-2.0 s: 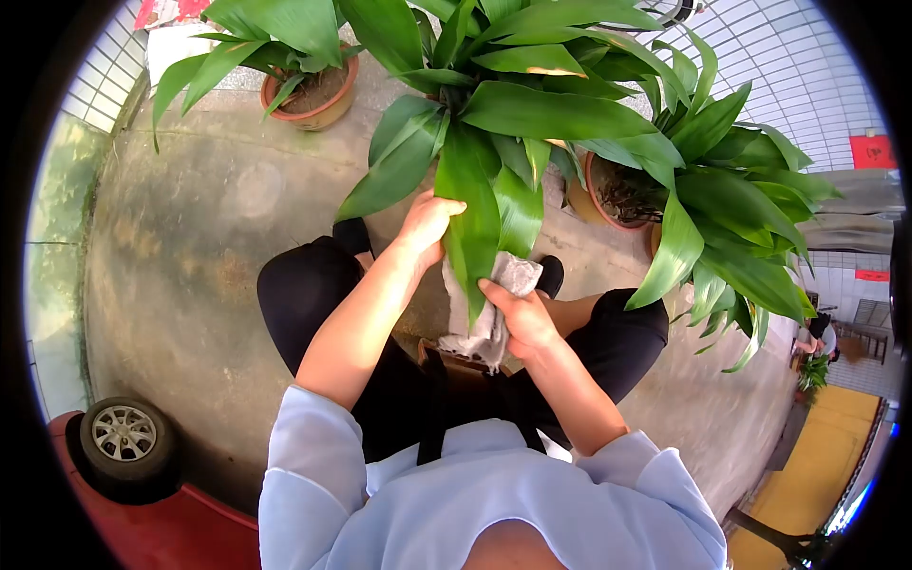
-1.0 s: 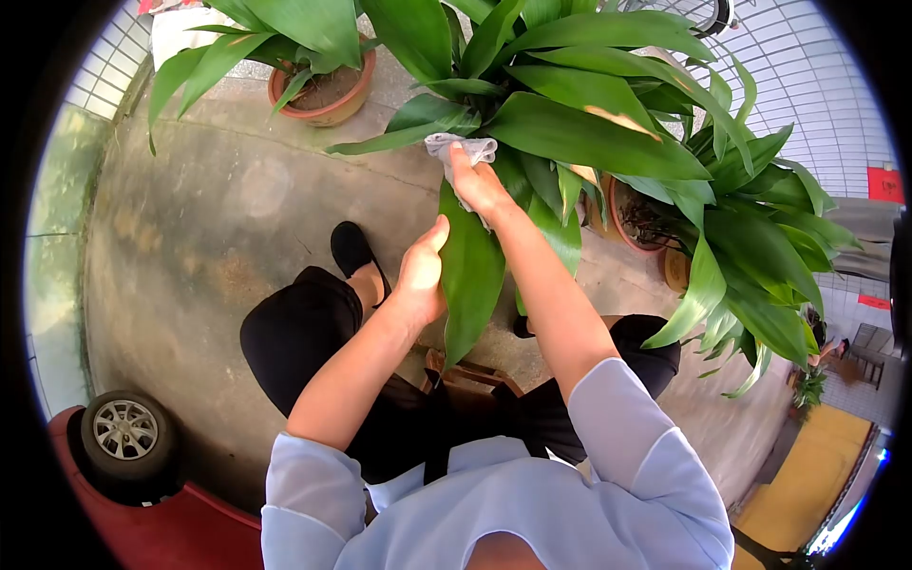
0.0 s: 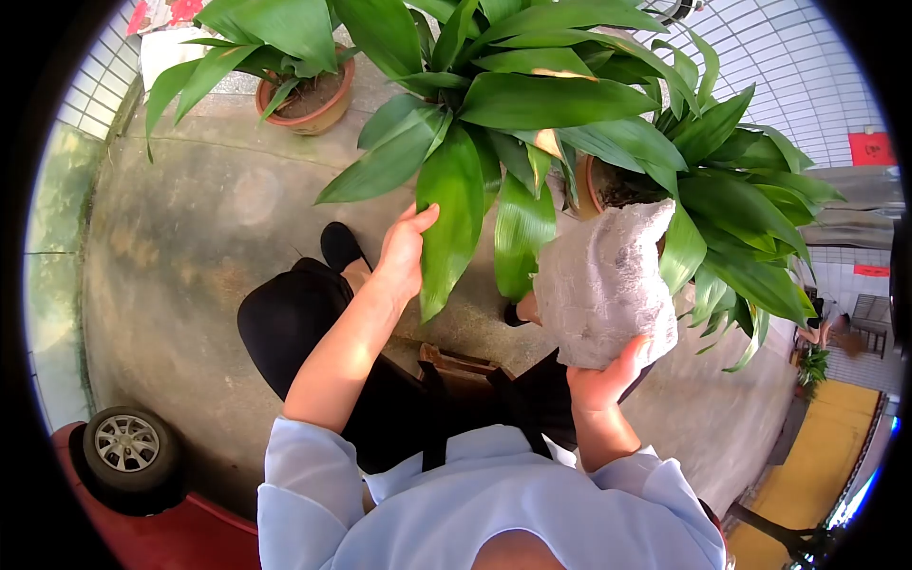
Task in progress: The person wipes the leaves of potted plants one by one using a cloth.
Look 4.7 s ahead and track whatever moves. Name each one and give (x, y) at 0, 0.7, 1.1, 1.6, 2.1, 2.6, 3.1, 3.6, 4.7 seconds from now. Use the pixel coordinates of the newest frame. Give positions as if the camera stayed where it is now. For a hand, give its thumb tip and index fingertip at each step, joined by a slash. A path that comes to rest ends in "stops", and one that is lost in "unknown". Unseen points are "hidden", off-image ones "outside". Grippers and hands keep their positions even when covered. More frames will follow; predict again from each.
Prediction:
light grey cloth: (604, 285) (435, 156) (430, 222) (504, 302) (445, 231) (476, 197) (481, 269) (513, 302) (426, 206)
left hand: (435, 204)/(450, 195) (414, 201)/(451, 205) (383, 205)/(440, 217) (440, 227)/(450, 215) (415, 225)/(438, 223) (429, 245)/(437, 260) (435, 244)/(438, 255) (414, 192)/(394, 179) (413, 206)/(431, 193)
right hand: (627, 331)/(596, 283) (420, 136)/(426, 140) (442, 230)/(424, 220) (557, 299)/(518, 281) (430, 260)/(442, 219) (465, 159)/(451, 160) (458, 247)/(457, 227) (502, 277)/(494, 258) (440, 238)/(430, 201)

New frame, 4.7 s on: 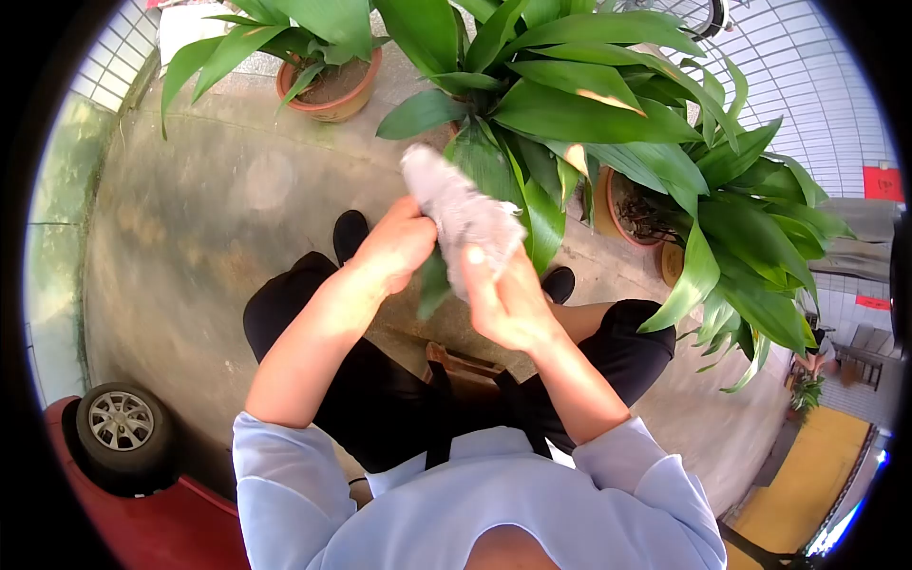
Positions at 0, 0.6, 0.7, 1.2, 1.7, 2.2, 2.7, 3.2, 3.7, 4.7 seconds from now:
light grey cloth: (465, 217) (446, 138) (453, 142) (449, 220) (455, 152) (424, 145) (480, 282) (544, 286) (441, 296) (490, 236)
left hand: (446, 212)/(464, 200) (430, 218)/(445, 222) (431, 219)/(446, 222) (424, 239)/(438, 230) (428, 240)/(439, 235) (417, 236)/(432, 228) (434, 229)/(440, 235) (457, 214)/(472, 203) (457, 203)/(490, 200) (451, 177)/(488, 180)
right hand: (478, 252)/(468, 211) (439, 128)/(450, 133) (446, 121)/(457, 129) (471, 228)/(440, 217) (442, 158)/(452, 166) (480, 137)/(468, 132) (491, 218)/(489, 202) (513, 276)/(521, 249) (426, 335)/(436, 277) (461, 272)/(463, 235)

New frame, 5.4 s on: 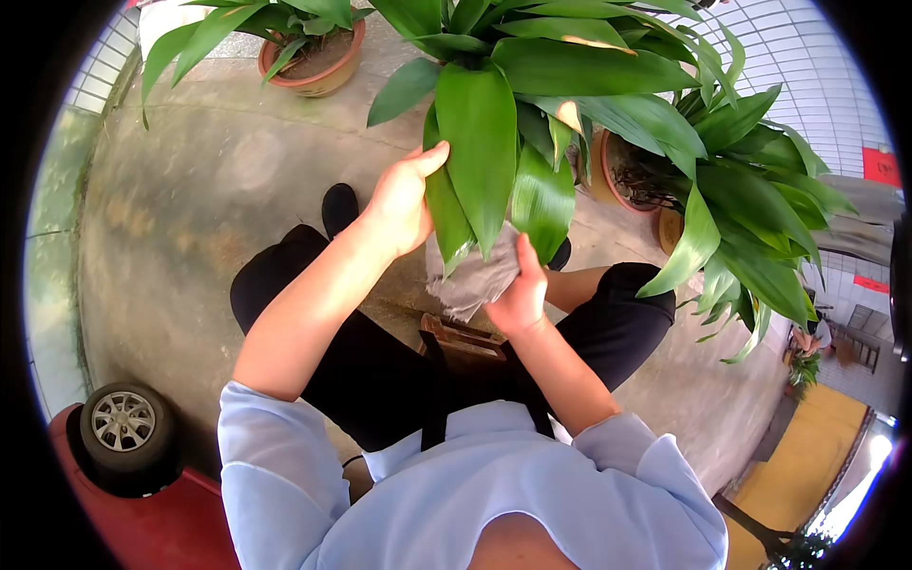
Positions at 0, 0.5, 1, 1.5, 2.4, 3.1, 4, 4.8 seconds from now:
light grey cloth: (475, 278) (507, 185) (498, 181) (494, 226) (490, 143) (462, 143) (474, 108) (493, 204)
left hand: (443, 140)/(476, 145) (456, 224)/(459, 226) (463, 165)/(444, 153) (461, 150)/(448, 145) (457, 137)/(456, 137) (436, 162)/(443, 150) (436, 182)/(448, 156) (438, 183)/(457, 149)
right hand: (522, 235)/(483, 220) (481, 170)/(475, 155) (475, 169)/(465, 167) (487, 195)/(480, 189) (472, 149)/(481, 138) (455, 129)/(467, 132) (438, 137)/(453, 137) (497, 189)/(479, 194)

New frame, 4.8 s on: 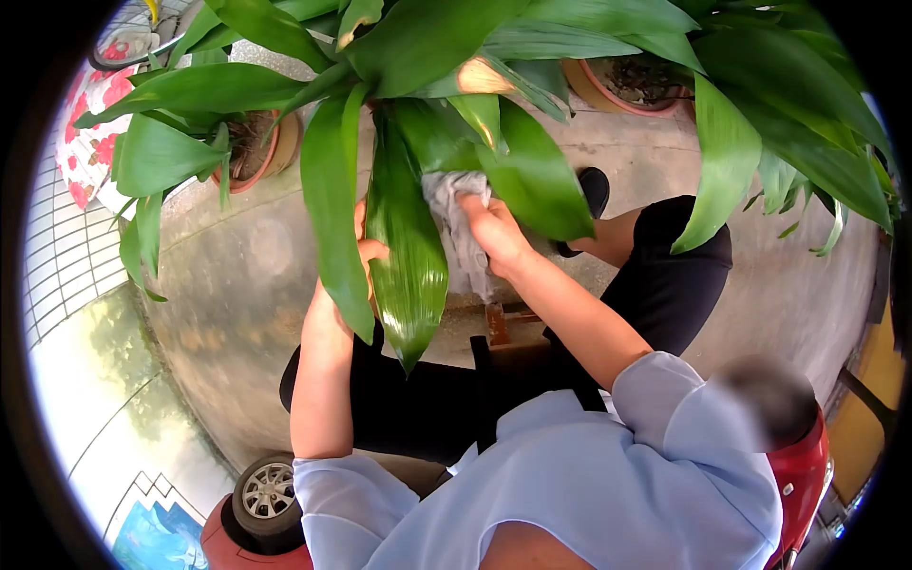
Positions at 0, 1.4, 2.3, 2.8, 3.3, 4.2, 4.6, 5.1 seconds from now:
light grey cloth: (460, 221) (429, 237) (442, 172) (439, 159) (438, 143) (433, 146) (423, 160) (469, 171)
left hand: (380, 250)/(387, 193) (391, 248)/(395, 218) (386, 244)/(389, 229) (392, 245)/(396, 221) (388, 244)/(394, 222) (399, 203)/(401, 189) (394, 207)/(397, 195) (390, 206)/(396, 194)
right hand: (454, 206)/(444, 215) (439, 276)/(428, 236) (433, 186)/(429, 173) (408, 186)/(437, 143) (417, 155)/(426, 140) (430, 167)/(426, 146) (440, 180)/(420, 160) (461, 186)/(462, 162)

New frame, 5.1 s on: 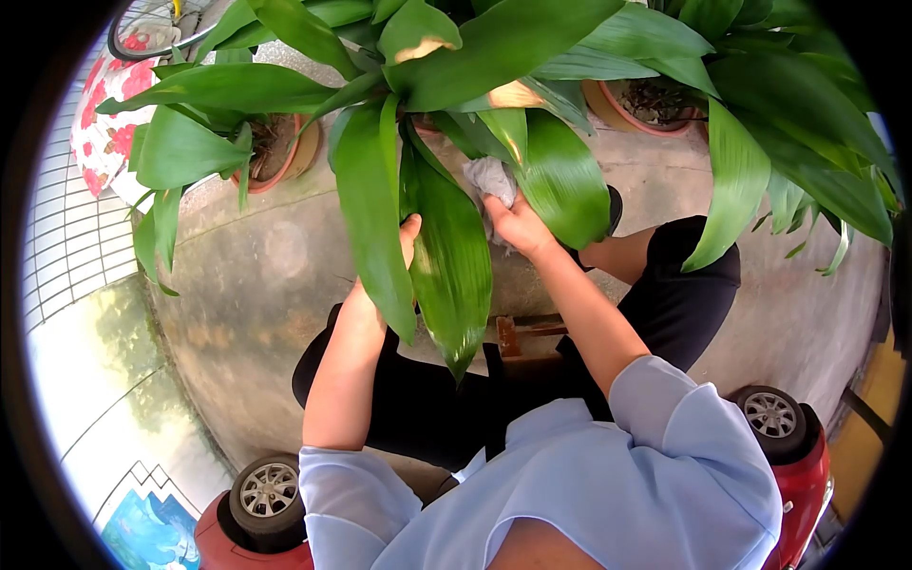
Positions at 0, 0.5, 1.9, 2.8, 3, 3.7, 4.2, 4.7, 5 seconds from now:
light grey cloth: (490, 185) (417, 134) (527, 244) (506, 346) (556, 292) (497, 193) (524, 221) (503, 181) (482, 163)
left hand: (413, 215)/(418, 204) (423, 229)/(430, 216) (427, 268)/(441, 210) (407, 229)/(411, 193) (397, 224)/(385, 197) (432, 191)/(423, 165) (514, 286)/(532, 257) (351, 279)/(230, 253) (390, 160)/(364, 144)
right hand: (482, 200)/(484, 176) (405, 158)/(411, 148) (513, 281)/(506, 234) (511, 345)/(492, 317) (595, 262)/(549, 233) (521, 144)/(479, 152) (513, 201)/(502, 165) (486, 136)/(457, 131) (459, 124)/(439, 116)

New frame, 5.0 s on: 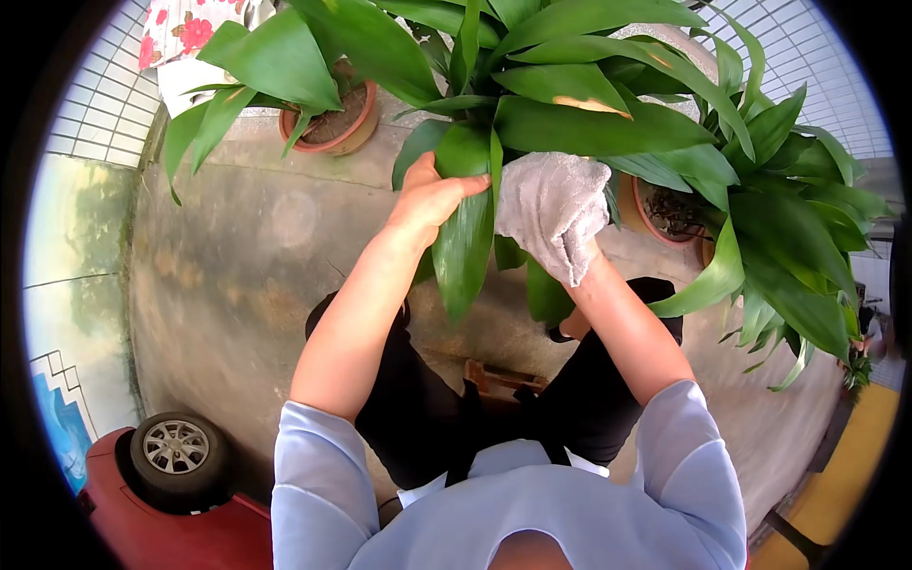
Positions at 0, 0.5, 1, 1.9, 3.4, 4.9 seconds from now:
light grey cloth: (551, 209) (528, 214) (535, 206) (567, 247) (441, 182) (410, 174)
left hand: (485, 174)/(458, 152) (491, 217)/(477, 162) (508, 200)/(506, 190) (446, 145)/(421, 114) (443, 236)/(441, 232) (424, 238)/(424, 234)
right hand: (550, 172)/(532, 159) (507, 204)/(506, 178) (511, 196)/(495, 188) (545, 232)/(541, 215) (461, 169)/(456, 161) (473, 135)/(454, 130)

